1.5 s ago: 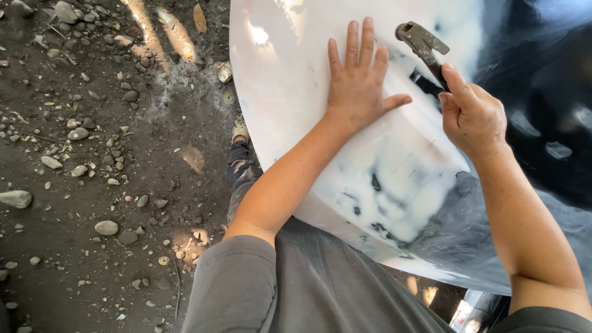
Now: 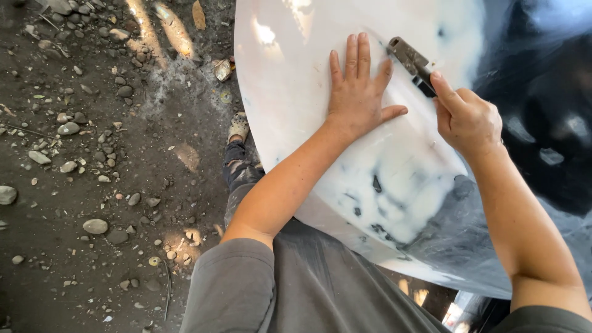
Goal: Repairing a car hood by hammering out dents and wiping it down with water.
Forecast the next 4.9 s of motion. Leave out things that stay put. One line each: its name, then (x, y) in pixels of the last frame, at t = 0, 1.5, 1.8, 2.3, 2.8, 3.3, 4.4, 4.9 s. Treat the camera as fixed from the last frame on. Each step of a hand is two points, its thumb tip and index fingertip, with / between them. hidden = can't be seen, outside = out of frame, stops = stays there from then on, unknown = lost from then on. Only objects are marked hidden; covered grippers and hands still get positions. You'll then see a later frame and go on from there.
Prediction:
claw hammer with dark handle: (429, 79) (433, 75) (427, 73) (437, 81) (435, 80) (432, 79) (493, 123) (513, 167)
left hand: (408, 111)/(389, 60) (407, 109)/(389, 58) (408, 110)/(389, 58) (407, 110)/(391, 62) (407, 111)/(393, 67) (405, 110)/(392, 65) (404, 85)/(382, 39) (439, 97)/(450, 62)
right hand: (440, 102)/(434, 77) (440, 97)/(438, 75) (437, 100)/(433, 74) (444, 100)/(444, 80) (446, 102)/(443, 80) (444, 102)/(442, 81) (489, 142)/(507, 123) (507, 178)/(529, 161)

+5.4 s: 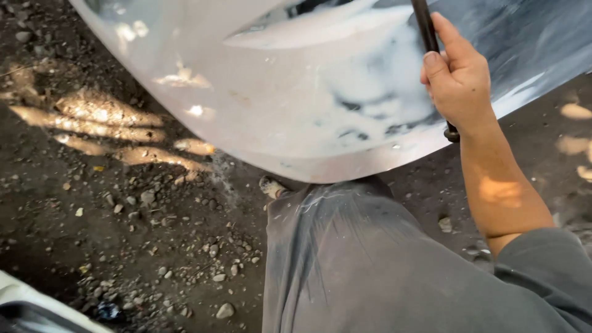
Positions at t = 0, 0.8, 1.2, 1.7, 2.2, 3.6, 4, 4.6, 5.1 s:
claw hammer with dark handle: (429, 37) (361, 103) (320, 82) (291, 75) (260, 44) (255, 39) (259, 36) (272, 56) (287, 80)
left hand: (260, 116)/(241, 80) (256, 88)/(240, 52) (270, 62)/(265, 24) (236, 64)/(244, 23) (228, 64)/(236, 22) (224, 60)/(230, 20) (226, 59)/(230, 19) (250, 58)/(255, 11) (240, 66)/(247, 22)
right hand: (430, 54)/(436, 18) (355, 120)/(367, 86) (317, 102)/(329, 70) (285, 96)/(301, 68) (263, 73)/(263, 38) (260, 73)/(256, 37) (262, 73)/(260, 36) (265, 77)/(277, 48) (277, 95)/(300, 76)

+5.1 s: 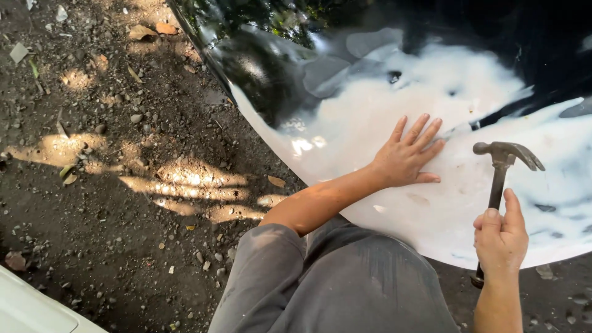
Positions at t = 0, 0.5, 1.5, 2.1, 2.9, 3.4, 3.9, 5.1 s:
claw hammer with dark handle: (496, 194) (499, 191) (512, 210) (519, 214) (522, 221) (487, 224) (470, 227) (472, 175)
left hand: (439, 181)/(440, 141) (450, 181)/(448, 140) (468, 176)/(456, 141) (474, 170)/(461, 137) (467, 174)/(467, 138) (447, 172)/(454, 136) (447, 173)/(463, 127) (419, 181)/(428, 141)
right hand: (490, 210)/(506, 190) (490, 208)/(485, 196) (513, 228)/(499, 211) (521, 231)/(507, 213) (522, 236)/(510, 219) (482, 238)/(483, 218) (462, 240)/(480, 223) (471, 203)/(481, 176)

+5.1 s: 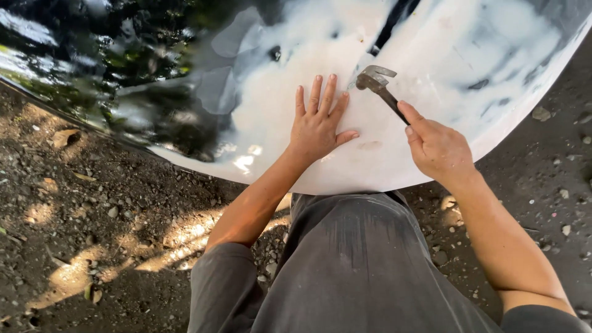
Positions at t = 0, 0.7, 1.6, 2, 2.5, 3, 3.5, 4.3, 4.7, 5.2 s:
claw hammer with dark handle: (395, 105) (389, 93) (384, 95) (385, 95) (391, 92) (383, 96) (430, 90) (378, 169) (375, 217) (361, 286)
left hand: (359, 134)/(344, 94) (360, 130)/(343, 92) (358, 131)/(341, 93) (357, 129)/(341, 93) (356, 130)/(340, 94) (355, 131)/(340, 93) (371, 108)/(360, 67) (358, 237)/(354, 223) (354, 261)/(347, 247) outside
right hand: (408, 131)/(402, 102) (408, 122)/(393, 96) (408, 125)/(392, 100) (406, 125)/(391, 99) (407, 121)/(393, 95) (404, 126)/(390, 100) (432, 113)/(436, 83) (371, 191)/(374, 180) (373, 235)/(374, 221) (358, 303)/(356, 283)

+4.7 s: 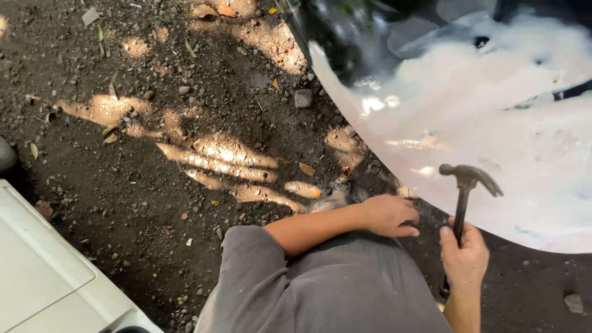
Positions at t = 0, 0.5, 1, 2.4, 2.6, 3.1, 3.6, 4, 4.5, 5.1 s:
claw hammer with dark handle: (460, 217) (388, 271) (330, 237) outside outside outside outside outside outside outside
left hand: (416, 236)/(412, 225) (371, 301)/(355, 299) (306, 260)/(298, 264) outside outside outside outside outside outside outside
right hand: (446, 229)/(453, 222) (376, 281)/(381, 267) (311, 259)/(323, 238) outside outside outside outside outside outside outside

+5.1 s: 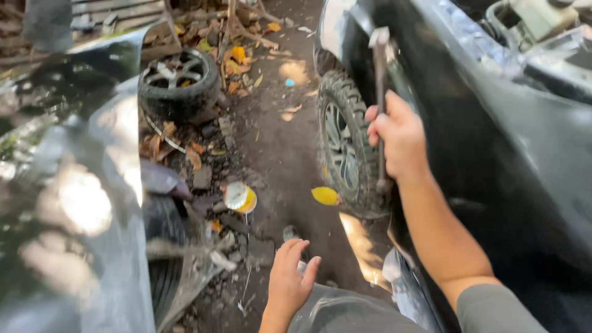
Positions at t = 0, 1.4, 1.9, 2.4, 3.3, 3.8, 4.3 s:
left hand: (316, 260)/(305, 244) outside outside outside outside outside outside

